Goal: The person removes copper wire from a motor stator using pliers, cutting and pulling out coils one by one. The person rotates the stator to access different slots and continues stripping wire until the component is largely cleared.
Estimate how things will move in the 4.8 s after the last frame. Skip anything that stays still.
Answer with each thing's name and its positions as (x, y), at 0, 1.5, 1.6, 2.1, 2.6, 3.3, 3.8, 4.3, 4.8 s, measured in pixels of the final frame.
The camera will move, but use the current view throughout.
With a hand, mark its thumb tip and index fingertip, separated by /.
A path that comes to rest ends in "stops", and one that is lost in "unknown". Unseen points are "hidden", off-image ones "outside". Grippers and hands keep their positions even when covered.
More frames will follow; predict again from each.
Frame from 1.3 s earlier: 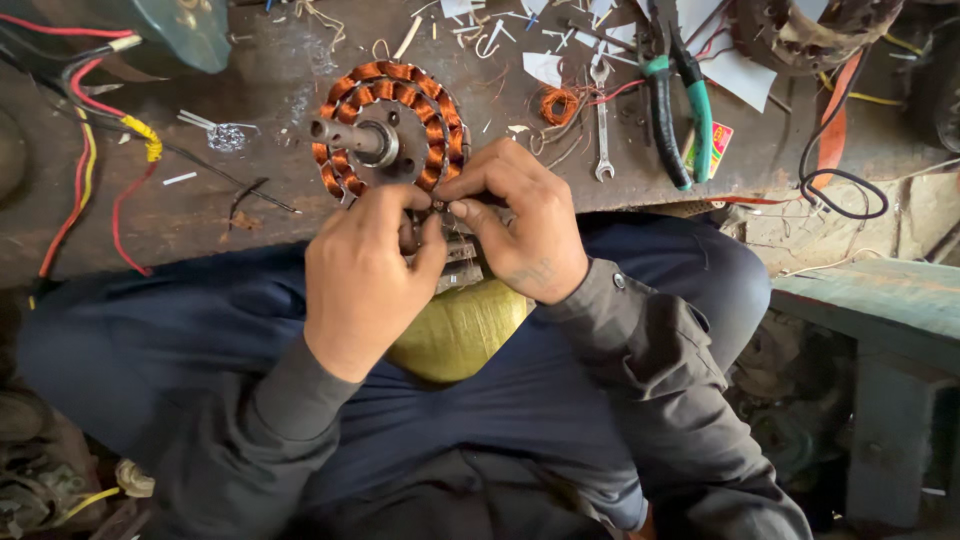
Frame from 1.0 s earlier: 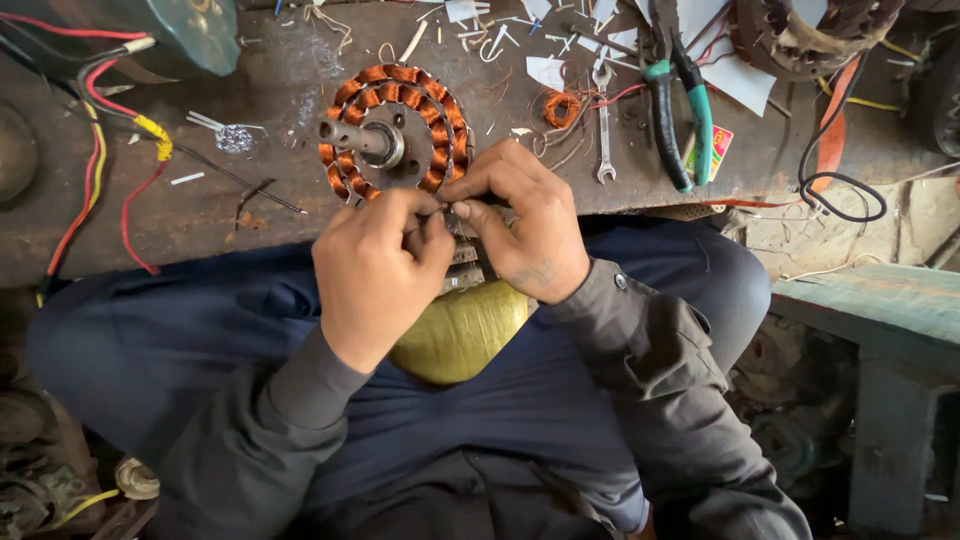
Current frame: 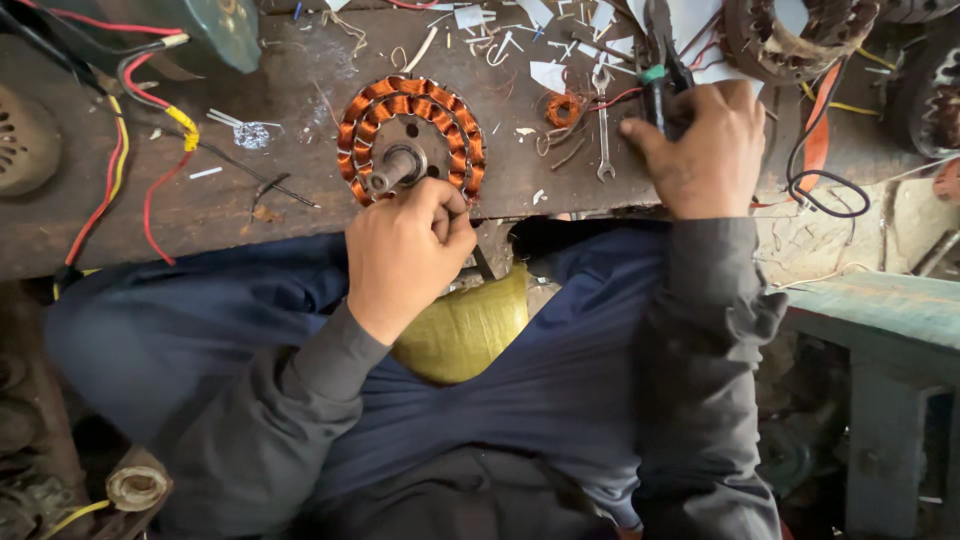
copper-wound stator with shaft: (411, 148) (432, 159) (433, 158) (436, 152) (435, 155) (422, 153) (399, 211) (417, 216) (421, 227)
green-handled cutting pliers: (663, 75) (518, 270) (519, 268) (522, 269) (550, 278) (680, 150) (716, 48) (754, 121) (754, 121)
cut bundle of copper wire: hidden hidden hidden hidden hidden hidden hidden (419, 271) (472, 275)
left hand: (461, 214)/(454, 209) (475, 229)/(464, 221) (474, 224)/(464, 218) (482, 225)/(468, 218) (482, 234)/(468, 224) (475, 146)/(410, 57) (281, 157)/(380, 119) (342, 259)/(399, 107) (413, 315)/(379, 94)
right hand: (627, 126)/(682, 112) (539, 316)/(532, 265) (548, 311)/(536, 270) (537, 296)/(532, 284) (554, 310)/(519, 277) (640, 184)/(646, 166) (685, 88)/(734, 47) (440, 312)/(466, 238) (481, 285)/(483, 275)

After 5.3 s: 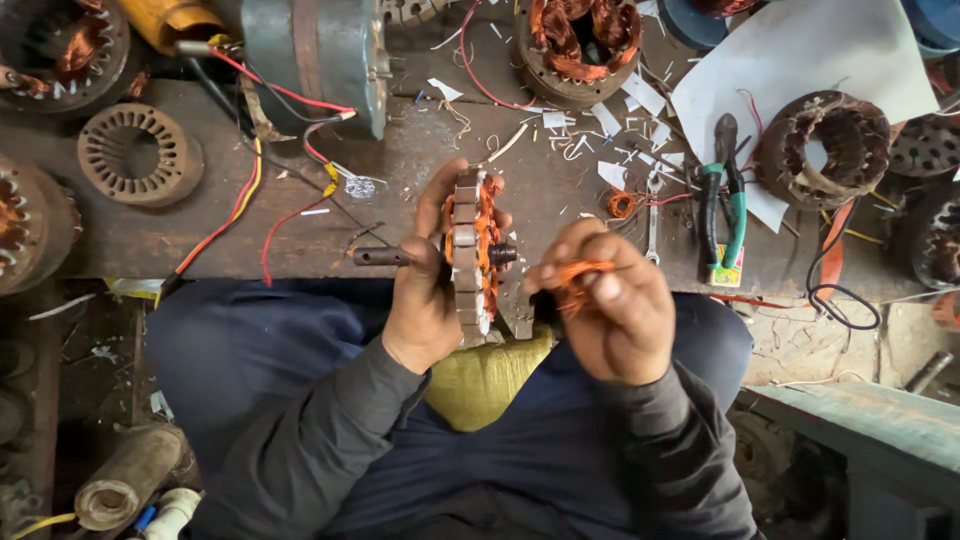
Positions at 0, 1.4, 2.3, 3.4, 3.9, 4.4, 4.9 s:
copper-wound stator with shaft: (473, 255) (450, 279) (482, 281) (484, 270) (488, 273) (477, 266) (484, 238)
cut bundle of copper wire: (582, 276) (647, 208) (621, 213) stops
thin copper wire strand: hidden hidden (526, 443) (589, 389) (564, 344) (543, 282) hidden
left hand: (403, 250)/(458, 166) (375, 206)/(475, 183) (417, 222)/(504, 195) (423, 220)/(495, 188) (429, 218)/(498, 193) (414, 207)/(487, 179) (404, 207)/(463, 157)
right hand: (607, 280)/(588, 273) (638, 207)/(648, 190) (499, 337)/(505, 314) (565, 272)/(571, 247) (552, 275)/(560, 268) (589, 276)/(604, 263) (771, 240)/(742, 212)

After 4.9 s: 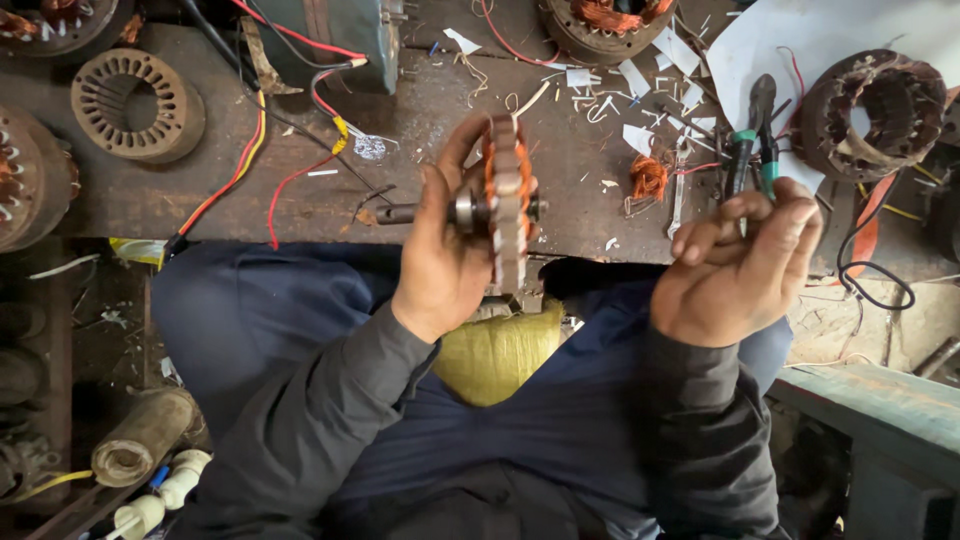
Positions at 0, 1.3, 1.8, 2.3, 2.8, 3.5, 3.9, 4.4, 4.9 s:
copper-wound stator with shaft: (504, 207) (550, 179) (546, 182) (523, 172) (500, 177) (463, 142) (472, 137) (475, 148) (478, 152)
green-handled cutting pliers: (756, 144) (756, 144) (756, 144) (723, 128) (726, 121) (728, 186) (629, 232) (602, 225) (600, 227)
left hand: (421, 170)/(484, 120) (506, 232)/(478, 148) (354, 148)/(341, 138) (549, 241)/(557, 112) (550, 177)/(523, 99) (399, 84)/(449, 64) (420, 87)/(435, 51) (479, 115)/(447, 72) (504, 126)/(456, 70)
right hand: (816, 216)/(785, 186) (604, 178)/(614, 140) (595, 178)/(608, 144) (677, 171)/(711, 153) (707, 140)/(723, 144) (659, 217)/(682, 195) (612, 247)/(623, 222) (596, 283)/(591, 237) (587, 284)/(582, 234)

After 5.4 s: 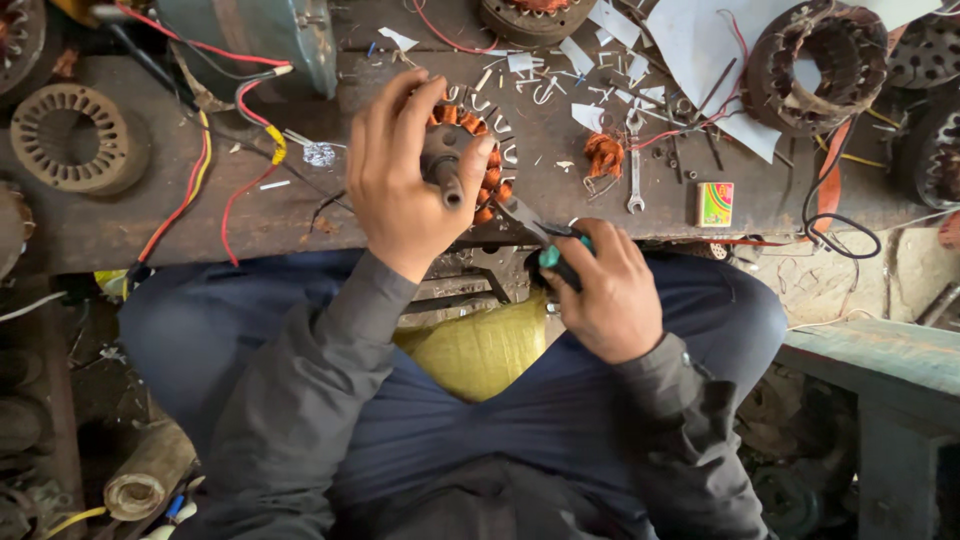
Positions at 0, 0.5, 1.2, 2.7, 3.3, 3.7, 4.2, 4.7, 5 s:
copper-wound stator with shaft: (447, 156) (452, 164) (485, 177) (468, 174) (477, 177) (469, 182) (469, 178) (474, 181) (477, 177)
green-handled cutting pliers: (549, 237) (534, 249) (545, 260) (533, 267) (539, 259) (535, 267) (529, 264) stops
left hand: (484, 138)/(437, 83) (492, 143)/(447, 89) (517, 151)/(493, 106) (507, 157)/(490, 110) (511, 157)/(497, 113) (509, 160)/(499, 116) (509, 158)/(496, 108) (507, 163)/(504, 120) (505, 161)/(503, 118)
right hand: (547, 273)/(556, 239) (540, 279)/(554, 251) (522, 269)/(552, 274) (547, 295)/(539, 280) (513, 267)/(527, 281) (528, 285)/(542, 269) (533, 286)/(533, 274) (499, 270)/(510, 281) (519, 294)/(525, 268)

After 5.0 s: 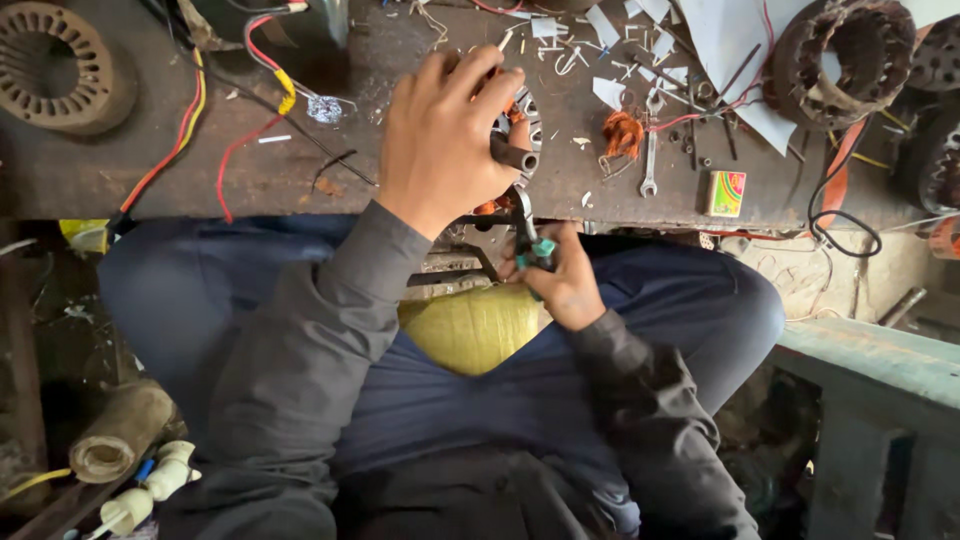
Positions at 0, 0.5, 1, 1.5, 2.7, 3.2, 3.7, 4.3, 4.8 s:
copper-wound stator with shaft: (486, 144) (477, 142) (469, 139) (469, 140) (471, 127) (463, 132) (454, 139) (454, 136) (454, 145)
green-handled cutting pliers: (533, 240) (530, 244) (525, 253) (537, 284) (703, 109) (703, 109) (703, 109) (676, 104) (619, 233)
left hand: (514, 128)/(513, 81) (509, 126)/(504, 76) (502, 121)/(494, 72) (521, 127)/(499, 71) (494, 207)/(495, 131) (523, 218)/(485, 135) (484, 197)/(472, 139) (493, 205)/(467, 133) (491, 208)/(466, 139)
right hand: (523, 271)/(530, 244) (530, 283)/(504, 255) (522, 286)/(517, 279) (542, 326)/(514, 263) (514, 202)/(511, 178) (519, 190)/(526, 173) (511, 196)/(514, 176) (649, 128)/(689, 134) (579, 259)/(591, 247)

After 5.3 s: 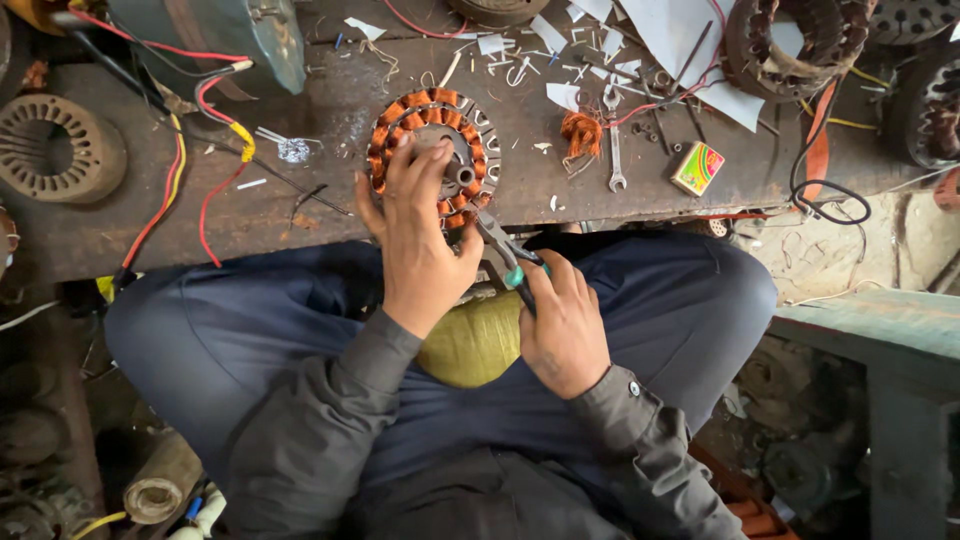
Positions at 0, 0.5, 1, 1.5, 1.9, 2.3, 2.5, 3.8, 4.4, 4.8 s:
copper-wound stator with shaft: (434, 158) (437, 154) (434, 158) (439, 155) (448, 151) (456, 148) (449, 158) (469, 166) (447, 185) (453, 188)
green-handled cutting pliers: (510, 261) (511, 265) (509, 266) (555, 258) (584, 66) (551, 95) (557, 92) (562, 86) stops
left hand: (470, 220)/(439, 152) (470, 220)/(445, 152) (471, 218)/(440, 152) (485, 219)/(446, 149) (500, 141)/(441, 63) (439, 93)/(428, 59) (394, 94)/(427, 77) (419, 189)/(361, 97) (491, 256)/(478, 174) (494, 261)/(484, 162)
right hand: (525, 313)/(523, 260) (531, 303)/(515, 290) (517, 321)/(496, 290) (541, 312)/(522, 265) (561, 119)/(582, 97) (535, 161)/(555, 111) (537, 161)/(556, 102) (495, 214)/(522, 176) (490, 213)/(496, 177) (490, 209)/(501, 196)

